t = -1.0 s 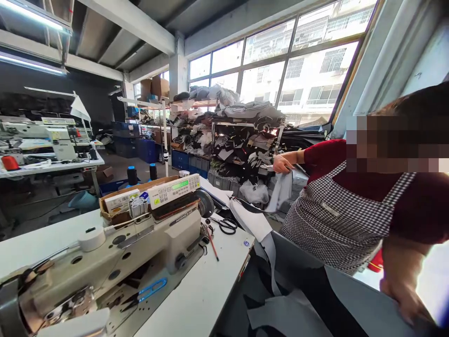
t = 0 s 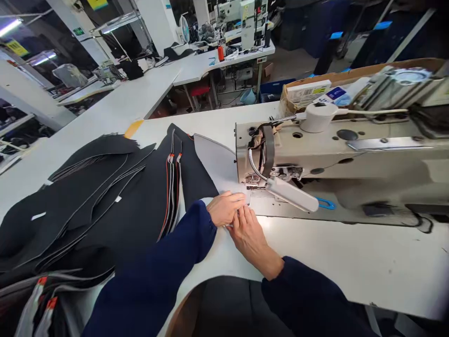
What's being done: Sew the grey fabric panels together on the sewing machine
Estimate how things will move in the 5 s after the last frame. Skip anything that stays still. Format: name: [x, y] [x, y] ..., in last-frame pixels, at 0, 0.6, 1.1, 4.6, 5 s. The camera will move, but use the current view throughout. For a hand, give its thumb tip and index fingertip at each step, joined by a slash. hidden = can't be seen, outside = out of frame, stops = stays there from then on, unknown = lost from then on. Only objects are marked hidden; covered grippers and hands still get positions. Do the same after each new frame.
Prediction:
left hand: [235, 208]/[244, 207] [239, 213]/[243, 204] [240, 210]/[244, 198] outside unknown
right hand: [229, 224]/[235, 212] [239, 218]/[239, 209] [240, 216]/[240, 206] unknown

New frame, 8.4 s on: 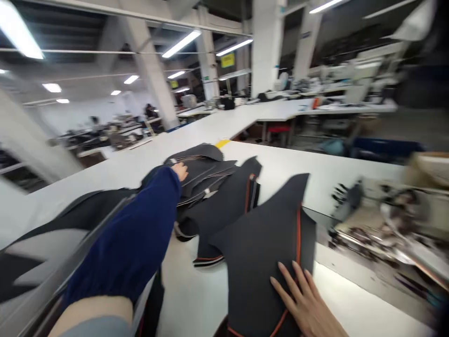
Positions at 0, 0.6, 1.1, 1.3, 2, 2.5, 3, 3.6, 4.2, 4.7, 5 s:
black panel with orange piping: [263, 257] [259, 259] [273, 229] [268, 235] [274, 232] [280, 230] [281, 229] [279, 228] [278, 239] [278, 235] [278, 229]
light grey fabric panel: hidden [223, 189] [274, 303] [279, 316] [284, 303] [296, 301] [299, 302] [298, 305] [303, 263] [310, 253] [307, 251]
left hand: [188, 173]/[186, 172] [224, 180]/[230, 171] [325, 265]/[323, 243] [321, 274]/[324, 254] [322, 274]/[326, 256] [334, 274]/[337, 255] [336, 274]/[340, 255] [342, 285]/[340, 258] [328, 301]/[330, 274] [333, 294]/[331, 267] [328, 297]/[329, 274]
right hand: [302, 311]/[272, 280] [291, 307]/[274, 277] [293, 323]/[285, 315] [287, 329]/[280, 314] [288, 332]/[278, 310] [306, 332]/[300, 315] outside/[299, 314] outside/[301, 320] outside/[300, 331] outside/[304, 324] outside/[302, 316]

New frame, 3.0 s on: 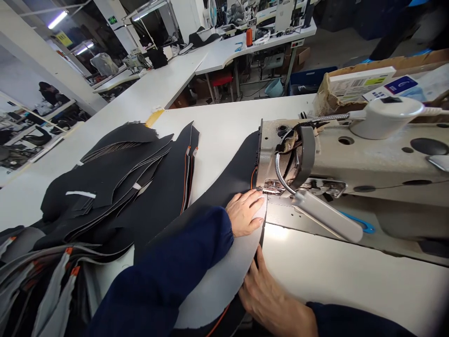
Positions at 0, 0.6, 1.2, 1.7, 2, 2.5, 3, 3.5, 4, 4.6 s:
black panel with orange piping: [214, 197] [212, 197] [211, 209] [212, 204] [211, 198] [212, 193] [215, 185] [218, 176] [218, 171] [216, 168]
light grey fabric panel: [232, 262] [231, 265] [237, 222] [242, 209] [241, 208] [239, 203] [239, 198] [239, 195] [239, 190] [238, 184]
left hand: [262, 220]/[267, 200] [267, 229]/[266, 203] [254, 250]/[259, 221] [259, 241]/[261, 214] [255, 245]/[259, 221] [256, 241]/[259, 219] [256, 235]/[259, 219] [252, 231]/[259, 218] [251, 226]/[257, 217] [248, 224]/[256, 216]
right hand: [243, 289]/[234, 270] [243, 294]/[236, 273] [235, 312]/[237, 283] [240, 303]/[239, 275] [239, 291]/[239, 268] [248, 284]/[243, 264] [250, 276]/[245, 262] [245, 273]/[239, 254] [247, 262]/[245, 260] [243, 253]/[240, 250]

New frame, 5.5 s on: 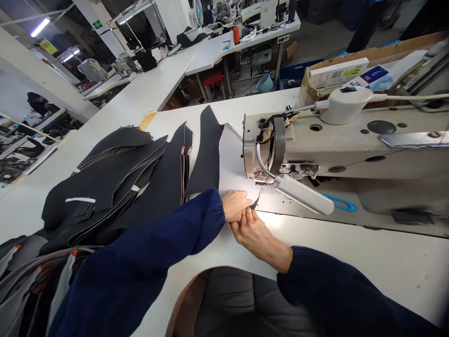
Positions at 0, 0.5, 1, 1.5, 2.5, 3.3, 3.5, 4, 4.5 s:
black panel with orange piping: [208, 159] [203, 162] [202, 165] [204, 168] [202, 171] [202, 167] [202, 167] [202, 173] [209, 217]
light grey fabric panel: [233, 171] [230, 167] [228, 164] [229, 164] [228, 161] [226, 155] [227, 155] [223, 158] [238, 212]
left hand: [243, 212]/[246, 209] [251, 204]/[249, 205] [251, 204]/[255, 201] [246, 211]/[252, 199] [247, 206]/[252, 199] [250, 195]/[253, 186] [251, 196]/[253, 186] [250, 200]/[253, 195] [235, 257]/[246, 255]
right hand: [245, 225]/[238, 218] [249, 223]/[245, 211] [249, 221]/[245, 210] [253, 219]/[248, 207] [260, 208]/[255, 207] [267, 205]/[260, 200] [267, 205]/[260, 202] [265, 213]/[263, 220] [262, 240]/[263, 232]

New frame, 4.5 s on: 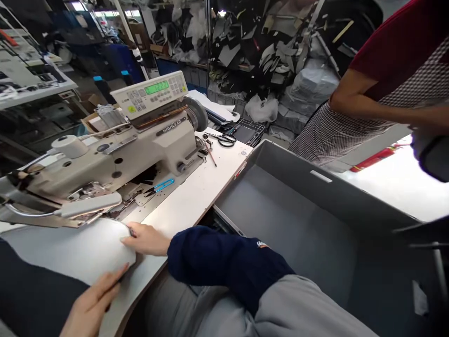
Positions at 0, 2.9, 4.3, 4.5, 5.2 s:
black panel with orange piping: hidden outside [43, 319] [94, 312] [82, 236]
right hand: [122, 241]/[123, 236] [57, 321]/outside [77, 282]/[46, 315] [123, 270]/[91, 292] [121, 280]/[113, 273]

